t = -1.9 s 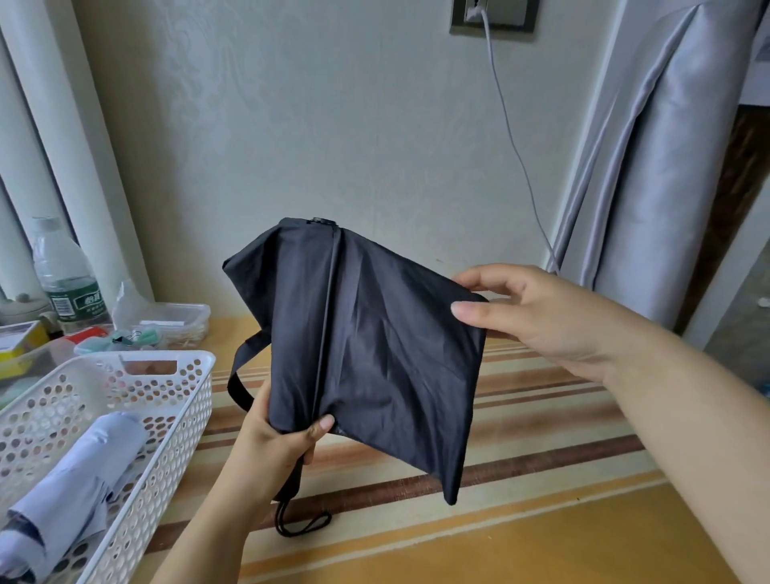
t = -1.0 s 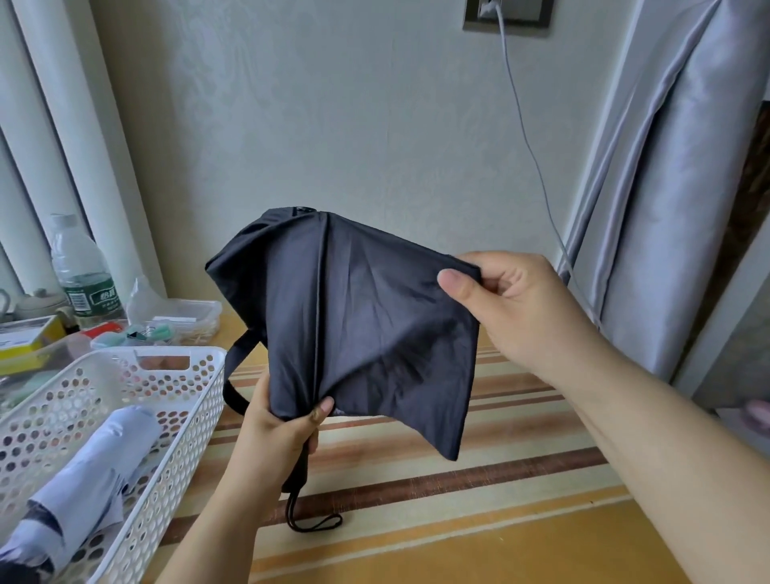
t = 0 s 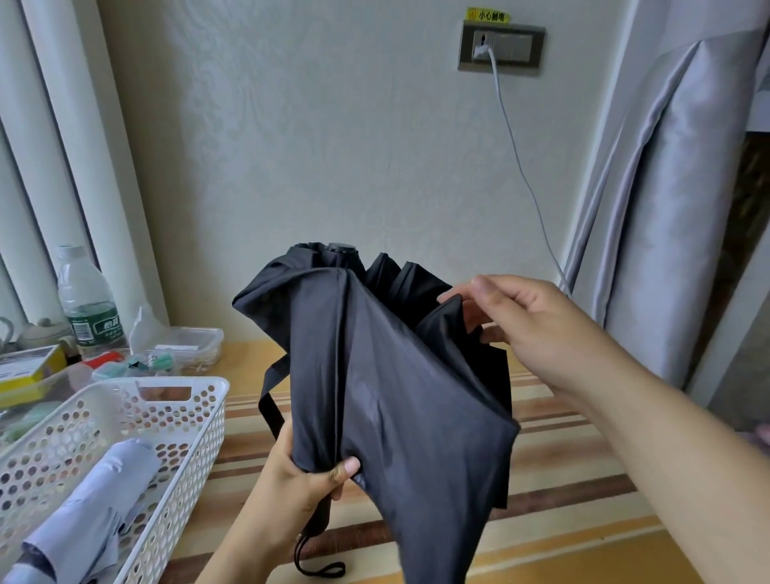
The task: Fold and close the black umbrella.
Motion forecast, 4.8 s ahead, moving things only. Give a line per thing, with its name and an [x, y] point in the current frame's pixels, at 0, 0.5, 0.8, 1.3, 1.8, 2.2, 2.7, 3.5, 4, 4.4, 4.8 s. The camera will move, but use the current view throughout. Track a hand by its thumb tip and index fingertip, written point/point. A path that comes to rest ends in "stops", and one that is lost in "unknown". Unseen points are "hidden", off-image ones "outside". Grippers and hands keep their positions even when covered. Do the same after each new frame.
black folding umbrella: [361, 391] [391, 405] [387, 404] [390, 402] [369, 408] [376, 402] [368, 396] [398, 397] [430, 375] [408, 380] [375, 387]
left hand: [372, 473]/[337, 419] [384, 503]/[359, 416] [378, 490]/[364, 431] [395, 499]/[381, 457] [420, 459]/[405, 484] [364, 408]/[411, 451] [368, 408]/[413, 455] [411, 436]/[411, 500] [455, 465]/[367, 360] [405, 477]/[394, 399] [383, 472]/[357, 443]
right hand: [458, 284]/[431, 306] [441, 287]/[435, 284] [434, 277]/[410, 266] [430, 354]/[411, 330] [382, 345]/[378, 288] [350, 373]/[407, 291] [374, 329]/[389, 265] [392, 346]/[410, 362] [443, 332]/[463, 338] [382, 330]/[414, 333] [450, 324]/[458, 339]

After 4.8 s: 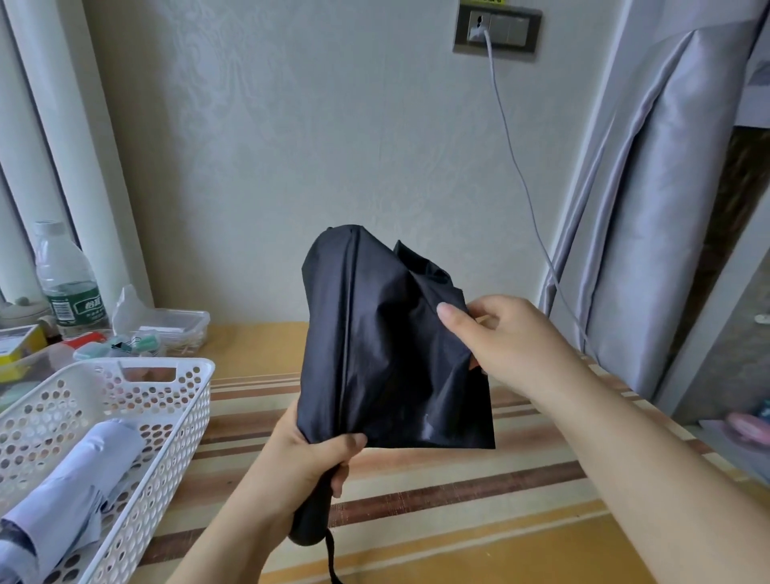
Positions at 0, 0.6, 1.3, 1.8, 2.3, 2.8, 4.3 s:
black folding umbrella: [361, 367] [348, 369] [364, 381] [325, 370] [311, 361] [315, 354] [346, 380]
left hand: [367, 450]/[341, 423] [344, 454]/[324, 413] [353, 478]/[347, 405] [324, 447]/[305, 414] [313, 432]/[290, 410] [317, 437]/[293, 397] [338, 454]/[316, 384]
right hand: [436, 306]/[444, 322] [485, 238]/[444, 286] [401, 269]/[400, 257] [417, 316]/[387, 300] [415, 345]/[442, 361] [430, 251]/[423, 276] [430, 287]/[419, 310]

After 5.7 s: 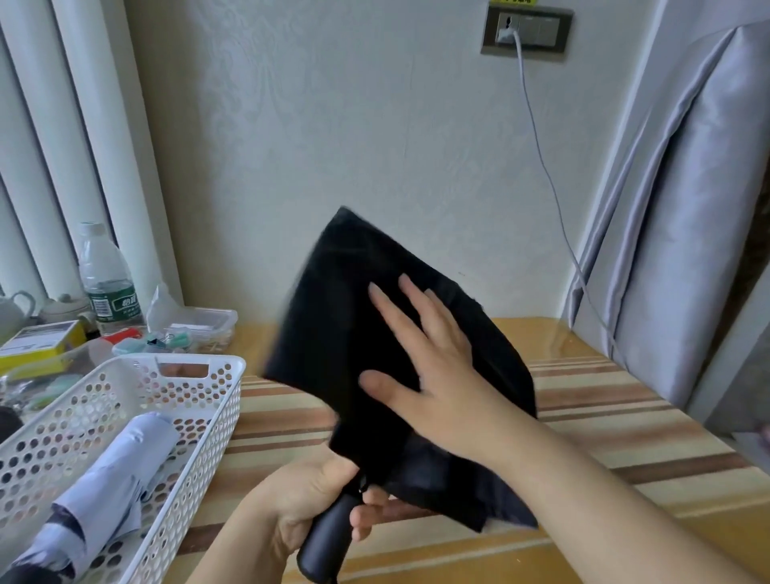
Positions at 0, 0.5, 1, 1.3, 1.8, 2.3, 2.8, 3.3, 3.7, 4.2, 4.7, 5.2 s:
black folding umbrella: [385, 379] [388, 384] [412, 387] [443, 345] [410, 349] [376, 359] [362, 364] [362, 367] [357, 353] [345, 350] [345, 359] [378, 371]
left hand: [379, 458]/[394, 467] [383, 395]/[411, 443] [420, 415]/[445, 441] [444, 468]/[370, 353] [433, 446]/[408, 370] [378, 460]/[361, 417] [383, 460]/[356, 415] [372, 432]/[344, 381] [364, 426]/[336, 370] [358, 421]/[326, 371] [359, 428]/[328, 363] [394, 444]/[369, 388]
right hand: [354, 378]/[354, 293] [408, 348]/[455, 298] [410, 357]/[430, 343] [430, 339]/[467, 332] [371, 336]/[449, 292] [472, 287]/[486, 268] [451, 305]/[467, 331] [456, 354]/[436, 343] [460, 302]/[439, 243] [462, 286]/[463, 331] [448, 332]/[433, 307] [423, 265]/[396, 241]

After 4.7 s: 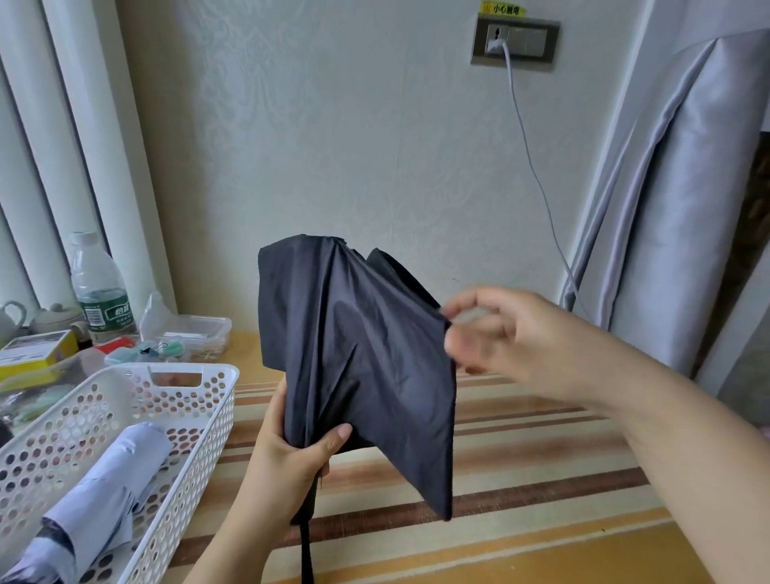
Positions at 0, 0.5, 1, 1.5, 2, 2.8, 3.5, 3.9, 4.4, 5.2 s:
black folding umbrella: [337, 367] [370, 379] [398, 404] [382, 386] [411, 388] [411, 408] [415, 460] [415, 471] [426, 510] [416, 520]
left hand: [352, 435]/[321, 371] [386, 451]/[362, 395] [343, 384]/[376, 371] [359, 383]/[398, 449] [397, 405]/[414, 427] [378, 451]/[386, 449] [333, 493]/[373, 489] [388, 503]/[383, 488] [387, 541]/[376, 511] [380, 504]/[376, 497]
right hand: [437, 341]/[424, 315] [414, 273]/[387, 249] [353, 331]/[409, 273] [388, 345]/[441, 298] [411, 366]/[419, 368] [474, 387]/[461, 354] [483, 453]/[485, 469] [470, 474]/[468, 471] [494, 556]/[497, 521] [469, 508]/[488, 513]

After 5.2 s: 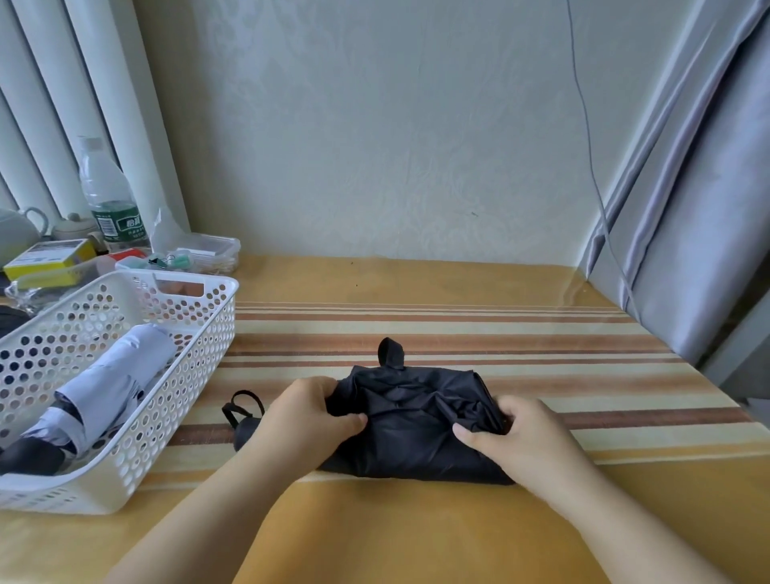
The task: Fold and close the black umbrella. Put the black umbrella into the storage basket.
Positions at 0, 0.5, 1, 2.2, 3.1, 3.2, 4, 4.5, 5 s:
black folding umbrella: [397, 431] [393, 426] [396, 415] [383, 418] [394, 430] [396, 436] [393, 439] [390, 443] [385, 434]
left hand: [363, 413]/[360, 407] [364, 399]/[347, 415] [360, 390]/[335, 409] [348, 382]/[333, 366] [400, 453]/[390, 408] [405, 453]/[392, 408] [390, 486]/[387, 428] [381, 429]/[396, 403] [376, 397]/[392, 365]
right hand: [450, 425]/[470, 433] [460, 416]/[459, 423] [447, 398]/[459, 402] [408, 469]/[402, 378] [417, 452]/[415, 389] [414, 467]/[412, 402] [428, 499]/[431, 427] [433, 442]/[422, 416] [455, 397]/[434, 396]

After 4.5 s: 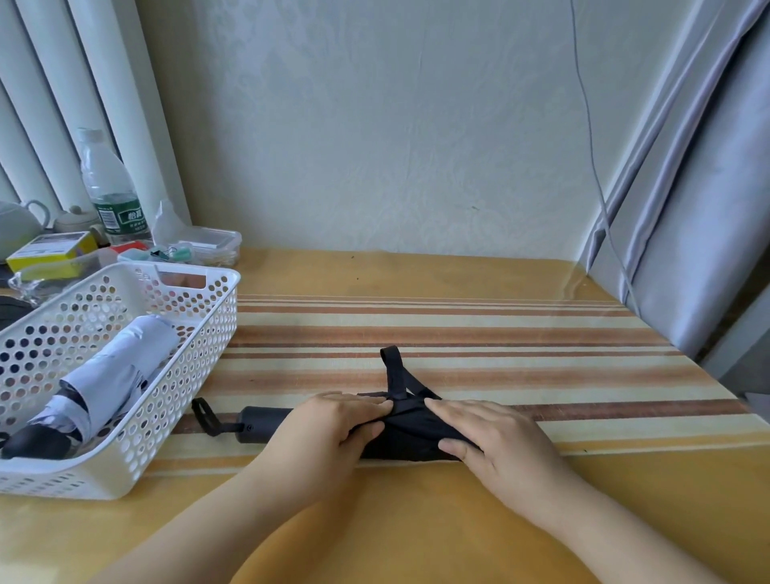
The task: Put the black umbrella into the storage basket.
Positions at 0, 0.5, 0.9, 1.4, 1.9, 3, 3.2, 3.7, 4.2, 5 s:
black folding umbrella: [391, 431] [386, 423] [386, 428] [390, 464] [381, 487] [407, 399] [369, 354] [343, 368] [364, 389] [376, 387]
left hand: [382, 417]/[397, 392] [377, 387]/[393, 356] [379, 391]/[368, 421] [385, 464]/[381, 432] [387, 496]/[399, 444] [376, 424]/[402, 372] [368, 366]/[379, 347] [355, 366]/[352, 342] [369, 394]/[378, 361] [374, 423]/[391, 397]
right hand: [433, 430]/[422, 406] [455, 387]/[434, 386] [445, 401]/[421, 396] [438, 462]/[438, 456] [393, 432]/[414, 428] [453, 328]/[417, 346] [439, 373]/[394, 357] [410, 434]/[394, 403] [392, 389]/[397, 393] [396, 391]/[408, 392]

